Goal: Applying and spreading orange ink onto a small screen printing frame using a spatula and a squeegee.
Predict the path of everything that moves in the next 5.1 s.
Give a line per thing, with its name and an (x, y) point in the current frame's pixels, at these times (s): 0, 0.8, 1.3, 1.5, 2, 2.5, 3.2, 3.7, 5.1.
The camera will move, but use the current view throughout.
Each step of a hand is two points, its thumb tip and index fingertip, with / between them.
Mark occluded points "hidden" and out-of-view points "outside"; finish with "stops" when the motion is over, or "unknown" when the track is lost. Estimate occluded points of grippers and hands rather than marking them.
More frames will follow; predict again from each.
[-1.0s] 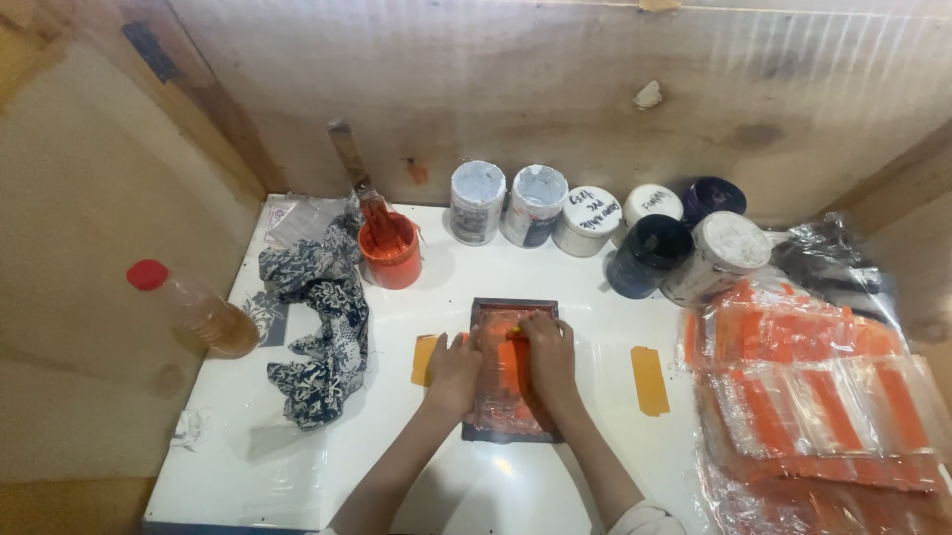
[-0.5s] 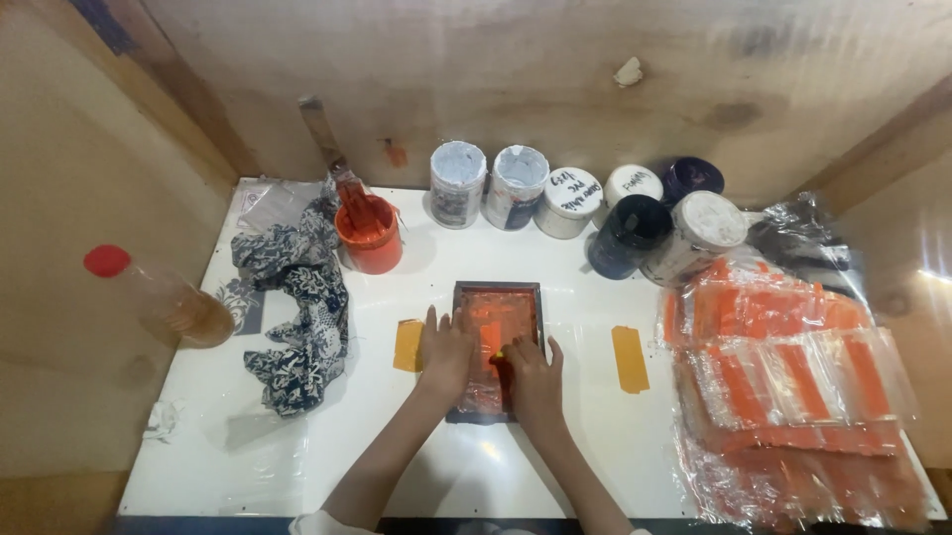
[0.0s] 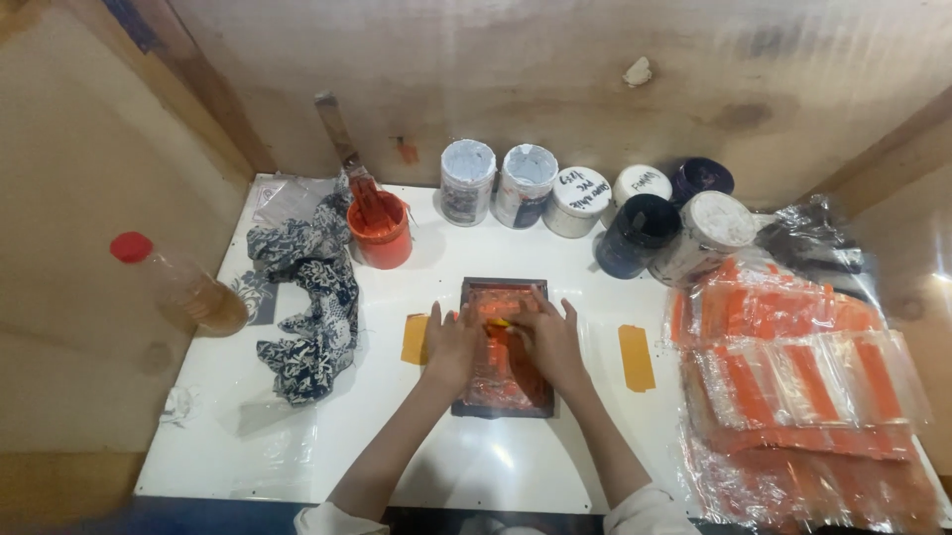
small yellow squeegee: (500, 322) (493, 295) (491, 326) (494, 359) (507, 292) (508, 331) (500, 328) (496, 333) (494, 362)
left hand: (451, 370)/(478, 320) (448, 386)/(468, 331) (451, 387)/(467, 334) (457, 396)/(467, 333) (448, 390)/(467, 337) (450, 389)/(469, 326) (457, 376)/(462, 341) (477, 419)/(469, 367) (474, 417)/(474, 352)
right hand: (509, 329)/(509, 323) (501, 300)/(493, 296) (496, 332)/(492, 324) (499, 370)/(492, 363) (516, 301)/(510, 290) (519, 341)/(512, 329) (511, 329)/(501, 323) (498, 345)/(494, 340) (512, 369)/(498, 356)

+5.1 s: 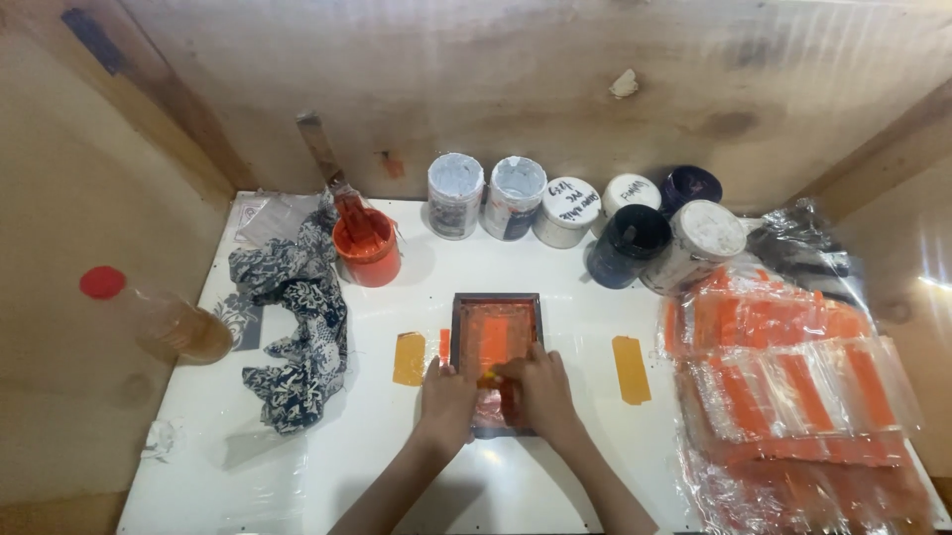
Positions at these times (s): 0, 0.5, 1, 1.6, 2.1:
small yellow squeegee: (489, 379) (473, 326) (490, 394) (497, 381) (500, 319)
left hand: (471, 436)/(468, 369) (466, 438)/(472, 344) (468, 441)/(467, 386) (468, 434)/(466, 403) (467, 436)/(464, 410)
right hand: (508, 386)/(493, 372) (479, 333)/(470, 323) (498, 401)/(491, 395) (503, 391)/(502, 374) (508, 326)/(498, 318)

